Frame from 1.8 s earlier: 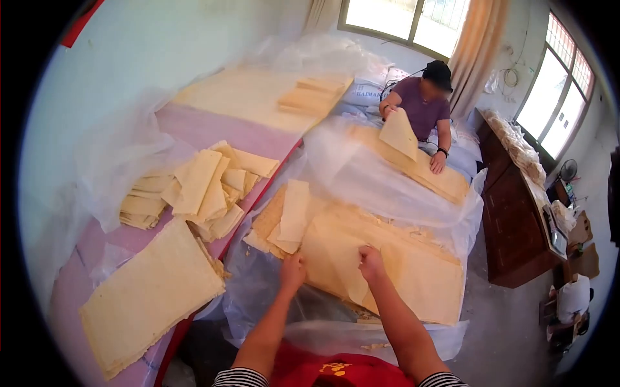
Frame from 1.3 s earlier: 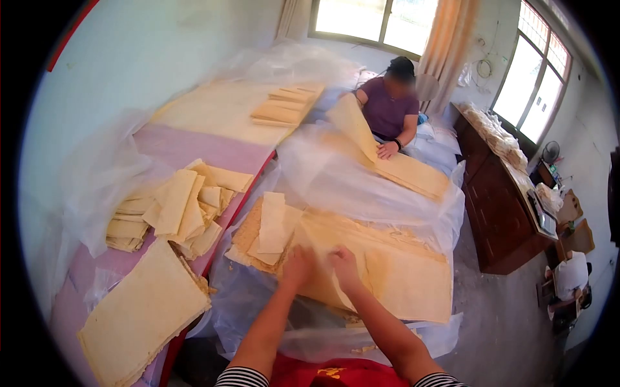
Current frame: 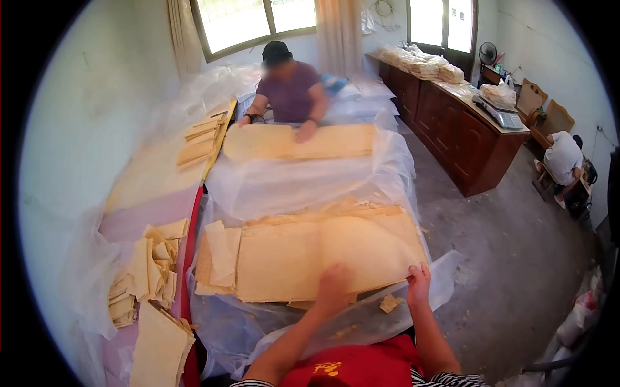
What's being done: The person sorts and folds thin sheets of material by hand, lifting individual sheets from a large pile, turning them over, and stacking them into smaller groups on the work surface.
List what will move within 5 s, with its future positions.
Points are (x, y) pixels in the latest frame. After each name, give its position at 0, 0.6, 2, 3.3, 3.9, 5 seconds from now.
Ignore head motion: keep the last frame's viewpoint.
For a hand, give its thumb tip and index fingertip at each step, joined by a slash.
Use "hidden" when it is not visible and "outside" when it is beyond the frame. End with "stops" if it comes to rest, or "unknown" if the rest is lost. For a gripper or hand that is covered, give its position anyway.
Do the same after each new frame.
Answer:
large thin yellow sheet: (366, 248) (376, 251) (377, 250) (383, 246) (423, 218) (354, 256)
left hand: (352, 293)/(351, 270) (356, 308)/(368, 276) (349, 279)/(346, 264) (353, 256)/(357, 255) (362, 276)/(365, 255) (360, 297)/(348, 274)
right hand: (412, 267)/(413, 264) (429, 266)/(428, 263) (355, 264)/(356, 250) (365, 273)/(367, 262) (450, 224)/(454, 216) (343, 271)/(345, 267)

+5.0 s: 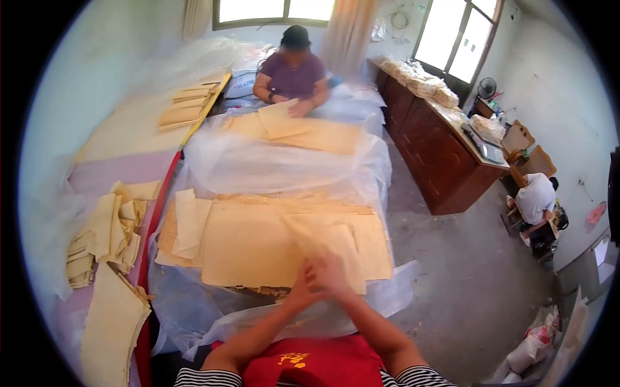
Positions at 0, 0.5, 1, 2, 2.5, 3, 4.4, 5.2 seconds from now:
large thin yellow sheet: (325, 247) (276, 253) (268, 249) (258, 245) (256, 247) (260, 246) (252, 250) (188, 223)
left hand: (326, 289)/(316, 264) (252, 269)/(250, 261) (262, 289)/(265, 274) (248, 266)/(238, 251) (250, 270)/(252, 262) (241, 247)/(243, 246) (247, 270)/(240, 245) (100, 242)/(93, 234)
right hand: (312, 260)/(314, 257) (290, 261)/(294, 243) (310, 257)/(309, 249) (293, 240)/(298, 233) (282, 261)/(276, 250) (289, 237)/(294, 227) (267, 260)/(262, 240) (219, 239)/(217, 229)

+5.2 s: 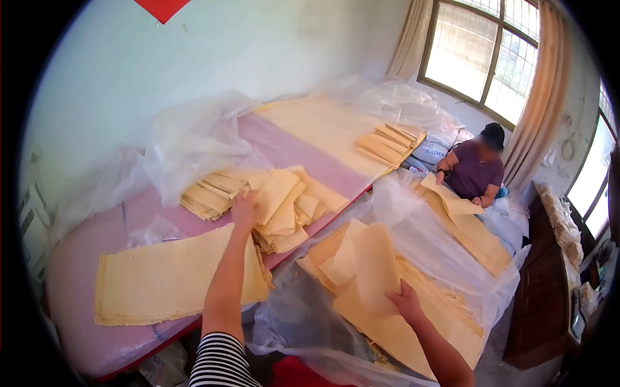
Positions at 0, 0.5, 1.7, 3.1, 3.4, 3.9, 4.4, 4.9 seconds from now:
large thin yellow sheet: (376, 266) (287, 192) (276, 202) stops
large thin yellow sheet: (412, 314) (412, 314) (409, 318) (418, 323) (405, 315) (462, 325) (442, 342) (438, 345)
left hand: (259, 206)/(256, 193) (263, 213)/(260, 202) (346, 294)/(344, 280) (382, 301)/(379, 301) (378, 328)/(382, 320) (379, 318)/(386, 303) (433, 353)/(445, 342) (418, 345)/(425, 331)
right hand: (388, 293)/(389, 283) (300, 207)/(303, 197) (373, 329)/(386, 317) (393, 327)/(394, 323) (393, 323)/(394, 325) (456, 353)/(449, 355) (431, 369)/(427, 371) (422, 366)/(433, 359)

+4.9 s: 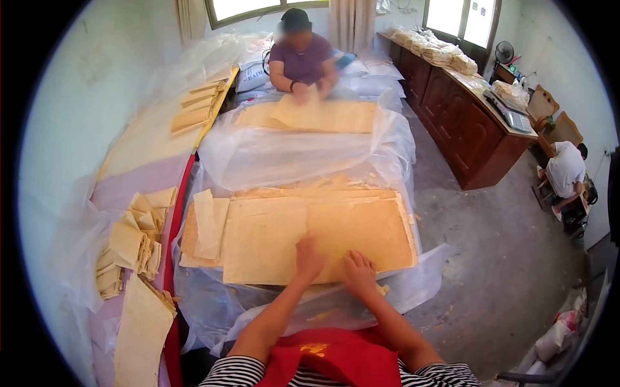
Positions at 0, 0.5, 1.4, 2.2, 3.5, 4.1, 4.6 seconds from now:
large thin yellow sheet: (358, 235) (367, 235) (440, 205) (437, 199) (292, 238) (289, 241) (289, 252)
left hand: (325, 255)/(319, 238) (336, 249)/(341, 251) (335, 263)/(335, 243) (353, 273)/(348, 246) (299, 279)/(300, 272) (282, 264)/(273, 255) (280, 272)/(283, 265)
right hand: (343, 272)/(348, 258) (340, 274)/(349, 254) (474, 216)/(475, 209) (441, 210)/(438, 210) (327, 270)/(321, 264) (315, 260)/(306, 245) (321, 252)/(321, 245)

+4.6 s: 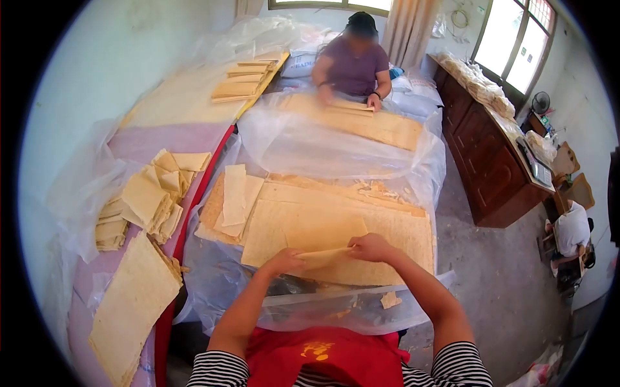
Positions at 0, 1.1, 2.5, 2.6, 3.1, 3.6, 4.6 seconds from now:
large thin yellow sheet: (325, 247) (331, 242) (173, 166) stops
narrow pale sheet strip: (234, 194) (234, 194) (234, 194) (234, 194) (235, 191) (263, 236) (288, 242)
left hand: (306, 264)/(309, 258) (329, 256)/(328, 234) (196, 174)/(193, 170) (195, 170)/(192, 166) (244, 221)/(234, 211) (275, 228)/(277, 226) (280, 250)/(281, 245)
right hand: (353, 253)/(353, 247) (352, 245)/(354, 231) (357, 241)/(360, 235) (356, 241)/(360, 235) (356, 241)/(360, 234) (332, 251)/(341, 230) (340, 222)/(344, 215)

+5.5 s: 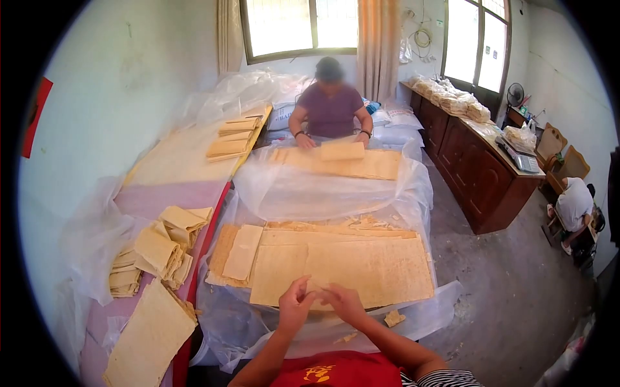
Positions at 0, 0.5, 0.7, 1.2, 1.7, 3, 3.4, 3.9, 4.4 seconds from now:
small torn sheet scrap: hidden hidden hidden (333, 300) (328, 301) (328, 300) (326, 299) (322, 384) hidden
left hand: (314, 293)/(308, 277) (312, 289)/(305, 274) (318, 297)/(317, 286) (332, 301)/(331, 296) (325, 305)/(329, 296) (328, 305)/(324, 300) (326, 305)/(319, 296) (318, 302)/(316, 295) (311, 289)/(305, 279)
right hand: (323, 295)/(321, 289) (320, 298)/(316, 302) (322, 299)/(316, 301) (330, 303)/(323, 297) (332, 302)/(325, 304) (332, 302)/(330, 297) (330, 300)/(329, 299) (337, 376)/(340, 376) outside

